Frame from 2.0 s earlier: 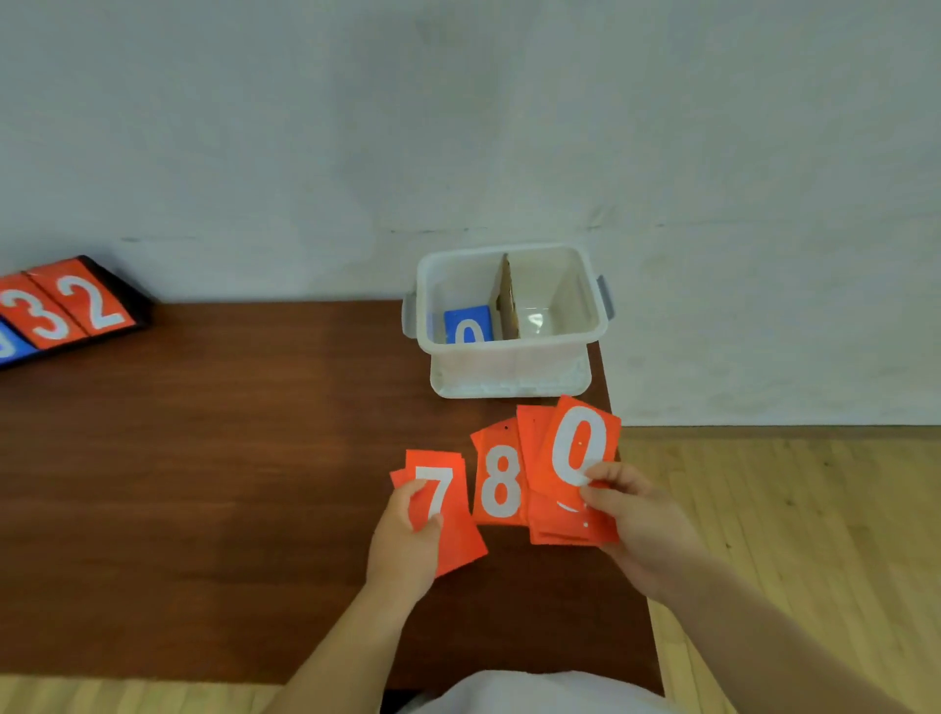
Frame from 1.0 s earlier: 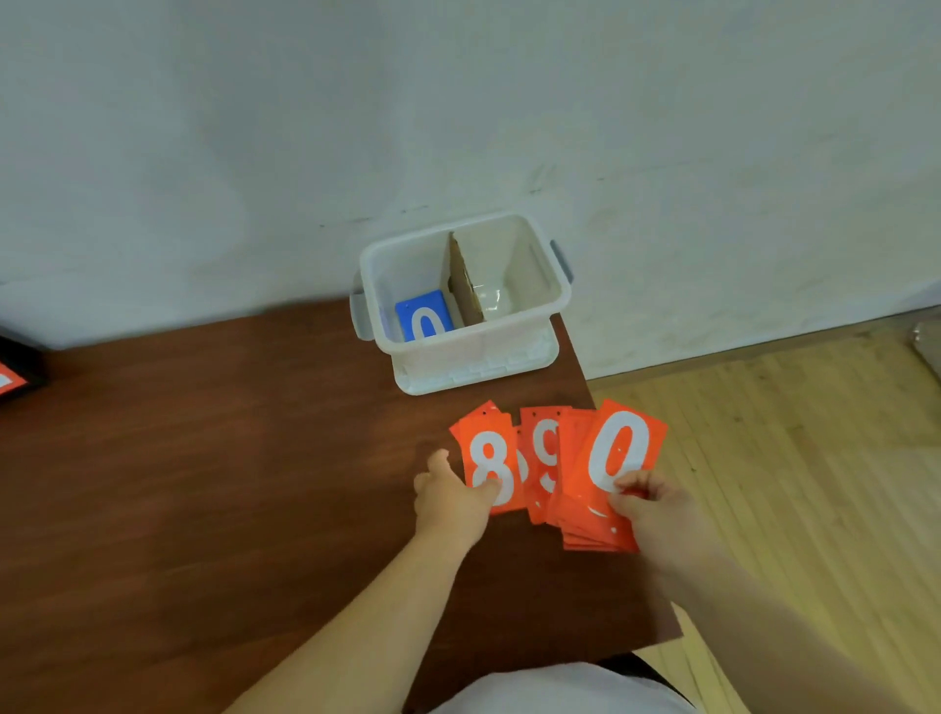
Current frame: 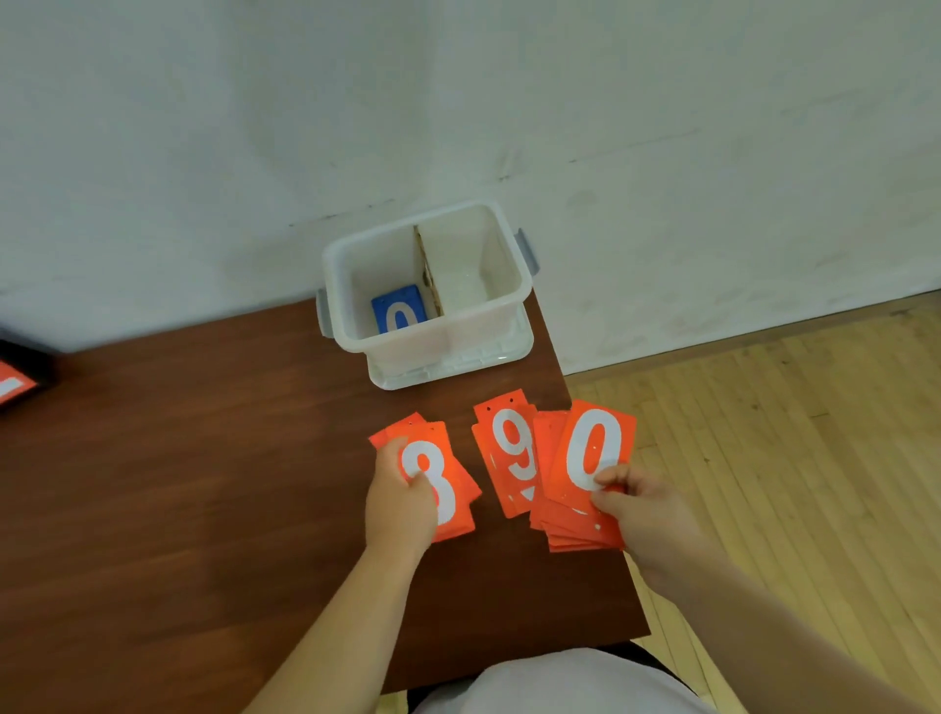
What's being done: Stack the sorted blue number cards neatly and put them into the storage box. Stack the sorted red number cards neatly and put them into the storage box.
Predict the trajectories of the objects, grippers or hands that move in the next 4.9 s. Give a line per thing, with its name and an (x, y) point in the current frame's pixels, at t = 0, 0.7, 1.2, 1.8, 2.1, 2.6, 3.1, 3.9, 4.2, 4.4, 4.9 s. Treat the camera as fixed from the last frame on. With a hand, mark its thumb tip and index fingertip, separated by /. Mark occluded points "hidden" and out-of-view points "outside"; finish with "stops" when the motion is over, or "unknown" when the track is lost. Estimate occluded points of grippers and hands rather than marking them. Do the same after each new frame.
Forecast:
stack of red number cards: (585, 474) (511, 483) (668, 513) (611, 460) (466, 476) (271, 451) (256, 441) (282, 441) (283, 434) (277, 431) (286, 443)
red number 9 cards: (510, 450) (510, 450) (529, 435) (529, 477) hidden hidden hidden hidden hidden hidden hidden
left hand: (413, 472)/(402, 433) (477, 488)/(451, 442) (562, 469)/(511, 410) (512, 482)/(523, 443) (467, 481)/(435, 433) (246, 473)/(172, 423) (242, 438)/(248, 412) (258, 457)/(264, 435) (258, 446)/(255, 414) (268, 447)/(243, 398) (268, 451)/(263, 415)
right hand: (593, 498)/(589, 486) (529, 508)/(522, 497) (677, 534)/(675, 522) (621, 485)/(621, 470) (494, 485)/(490, 485) (325, 467)/(314, 422) (282, 426)/(276, 406) (315, 445)/(314, 432) (312, 439)/(316, 412) (306, 438)/(300, 417) (316, 445)/(314, 426)

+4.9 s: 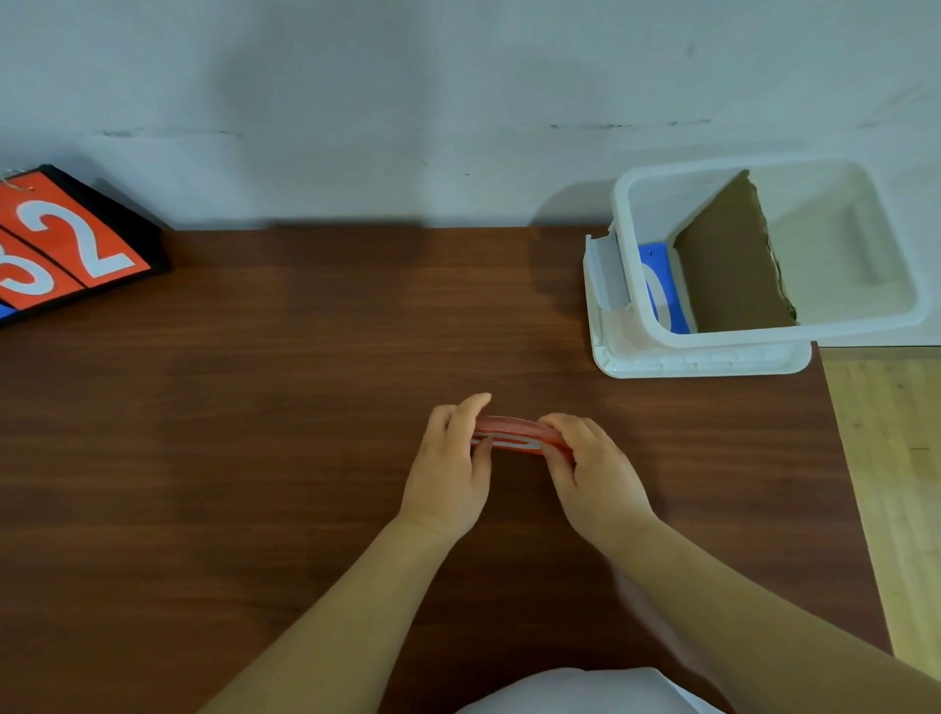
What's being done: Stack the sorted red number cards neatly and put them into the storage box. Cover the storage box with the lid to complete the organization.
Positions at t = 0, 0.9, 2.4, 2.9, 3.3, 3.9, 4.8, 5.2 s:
stack of red number cards: (515, 434) (518, 437) (930, 234) (807, 275) (779, 509) stops
white plastic storage box: (753, 265) (753, 265) (753, 265) (753, 265) (744, 273) (705, 466) (669, 511) (669, 511)
white box lid with gray handle: (700, 358) (700, 358) (700, 358) (700, 358) (700, 358) (700, 358) (695, 291) (650, 271)
left hand: (485, 436)/(482, 388) (490, 447)/(499, 427) (663, 297)/(649, 248) (655, 298)/(645, 246) (653, 277)/(652, 227) (622, 448)/(588, 343) (648, 280)/(573, 259) (657, 297)/(607, 255)
right hand: (549, 443)/(541, 414) (550, 443)/(545, 439) (926, 246)/(890, 226) (804, 288)/(807, 284) (903, 231)/(923, 193) (863, 388)/(859, 336) (809, 289)/(837, 287) (834, 292)/(837, 258)

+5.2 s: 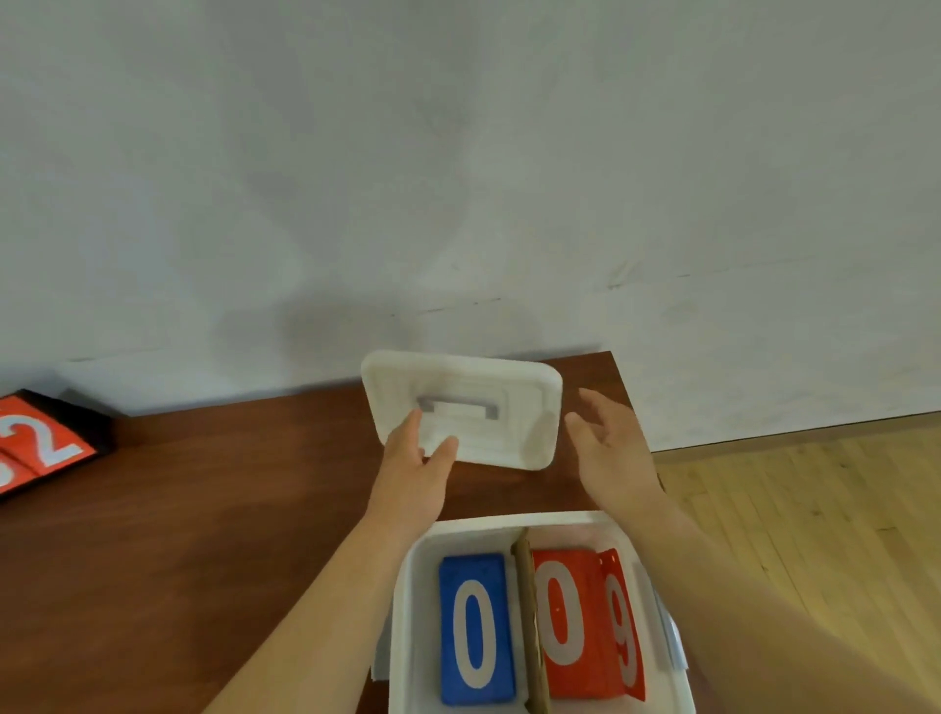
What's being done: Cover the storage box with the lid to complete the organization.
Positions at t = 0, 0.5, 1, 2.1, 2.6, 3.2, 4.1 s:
white box lid with gray handle: (462, 409) (423, 424) (422, 405) outside outside outside outside
left hand: (445, 432)/(419, 403) (385, 442)/(355, 419) (393, 422)/(353, 402) (434, 650)/(396, 583) (440, 665)/(406, 588) stops
right hand: (574, 411)/(584, 385) (511, 446)/(530, 410) (486, 422)/(518, 392) (637, 658)/(677, 592) (677, 648)/(684, 609) (704, 641)/(687, 609) (669, 652)/(677, 586)

